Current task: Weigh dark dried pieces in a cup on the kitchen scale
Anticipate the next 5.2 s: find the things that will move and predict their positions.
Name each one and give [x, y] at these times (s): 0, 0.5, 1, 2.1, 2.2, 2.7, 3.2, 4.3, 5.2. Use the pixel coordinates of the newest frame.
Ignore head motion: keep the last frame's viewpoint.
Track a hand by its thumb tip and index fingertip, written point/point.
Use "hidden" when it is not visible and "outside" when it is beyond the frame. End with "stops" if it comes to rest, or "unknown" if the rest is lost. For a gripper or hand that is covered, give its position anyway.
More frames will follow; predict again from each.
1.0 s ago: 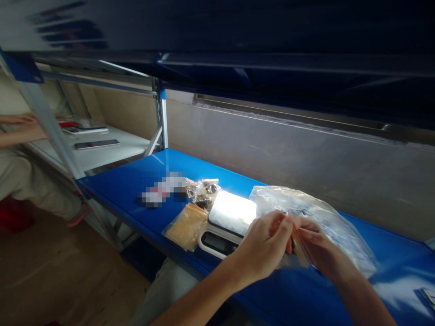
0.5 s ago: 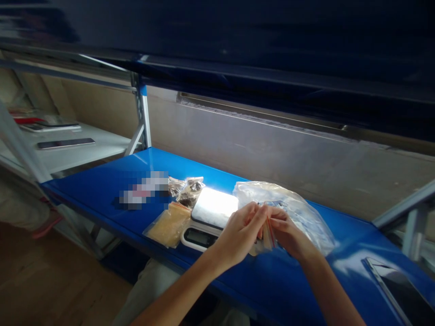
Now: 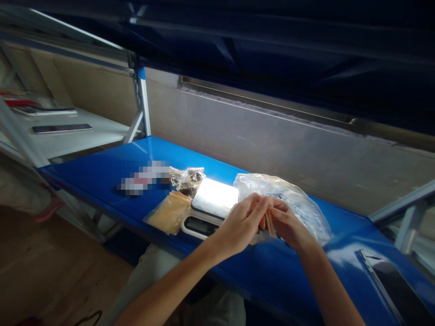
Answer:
small clear zip bag: [268, 223] [263, 219] [265, 220] [257, 223] [258, 222] [259, 227] [262, 228] [268, 223] [256, 213]
left hand: [268, 197]/[265, 217] [268, 198]/[263, 213] [269, 199]/[267, 213] [267, 201]/[258, 215] [267, 203]/[258, 216] [269, 205]/[256, 224] [272, 209]/[261, 227] [267, 210]/[266, 226] [260, 201]/[257, 217]
right hand: [271, 211]/[267, 218] [268, 214]/[259, 210] [263, 210]/[265, 209] [257, 210]/[256, 211] [257, 210]/[256, 211] [262, 217]/[258, 216] [267, 225]/[261, 217] [273, 219]/[262, 213] [258, 205]/[254, 208]

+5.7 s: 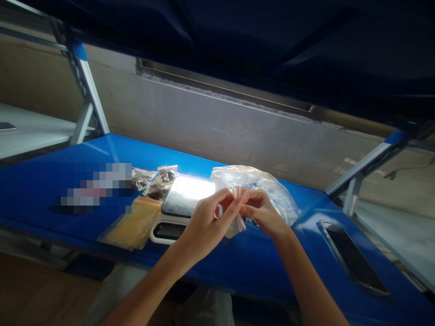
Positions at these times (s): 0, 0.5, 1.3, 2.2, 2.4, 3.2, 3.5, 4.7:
small clear zip bag: [237, 214] [233, 213] [234, 214] [233, 215] [235, 212] [230, 208] [246, 196] [252, 179]
left hand: [244, 198]/[237, 214] [238, 199]/[227, 216] [233, 203]/[235, 216] [234, 202]/[235, 215] [232, 210]/[228, 223] [219, 197]/[217, 215] [243, 189]/[245, 196] [249, 165]/[250, 165]
right hand: [236, 209]/[237, 210] [233, 212]/[233, 210] [234, 205]/[234, 200] [234, 203]/[235, 206] [237, 199]/[240, 202] [241, 196]/[220, 181] [247, 172]/[227, 189] [264, 172]/[261, 172]

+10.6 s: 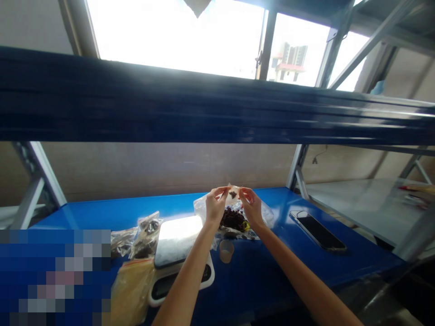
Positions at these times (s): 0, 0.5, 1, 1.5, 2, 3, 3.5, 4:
right hand: [240, 190]/[239, 191] [243, 189]/[242, 190] [243, 189]/[242, 190] [243, 188]/[243, 189] [243, 189]/[242, 188] [251, 186]/[243, 188] [241, 188]/[239, 191] [239, 189]/[238, 194]

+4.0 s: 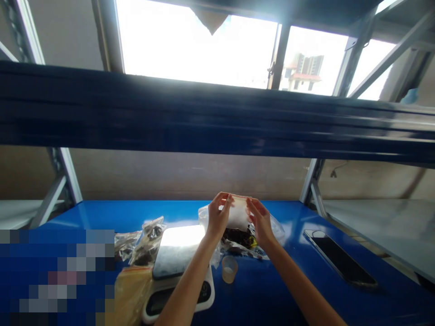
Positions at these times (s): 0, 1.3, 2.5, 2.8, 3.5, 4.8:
small clear zip bag: [239, 211] [237, 214] [238, 216] [236, 218] [243, 216] [131, 276]
left hand: [232, 195]/[234, 202] [238, 200]/[240, 202] [240, 199]/[237, 202] [237, 199]/[236, 203] [243, 196]/[244, 199] [124, 252]/[129, 242]
right hand: [247, 199]/[245, 205] [242, 203]/[239, 203] [243, 202]/[240, 206] [241, 203]/[238, 205] [251, 201]/[248, 202] [239, 203]/[231, 206]

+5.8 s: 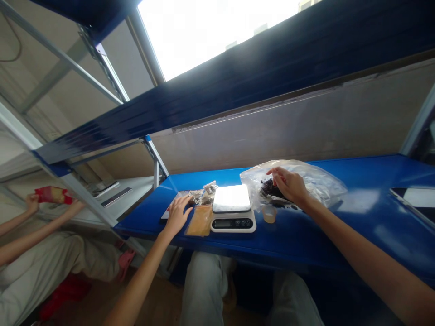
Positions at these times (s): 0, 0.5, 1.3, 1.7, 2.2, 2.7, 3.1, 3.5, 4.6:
small zip bag of dark dried pieces: [196, 197] [191, 196] [287, 158] [278, 165] [270, 166] [270, 166] [270, 166] [271, 167] [273, 170]
left hand: [191, 206]/[194, 196] [187, 191]/[194, 192] [272, 163]/[272, 154] [278, 163]/[279, 166] [286, 162]/[283, 169] [281, 161]/[278, 169] [278, 159]/[274, 171] [276, 157]/[274, 173] [275, 165]/[277, 172]
right hand: [273, 172]/[268, 175] [272, 171]/[269, 175] [290, 158]/[287, 165] [292, 162]/[275, 170] [278, 167]/[272, 166] [278, 169]/[276, 167] [274, 170]/[272, 172] [273, 170]/[270, 174] [276, 168]/[276, 171]

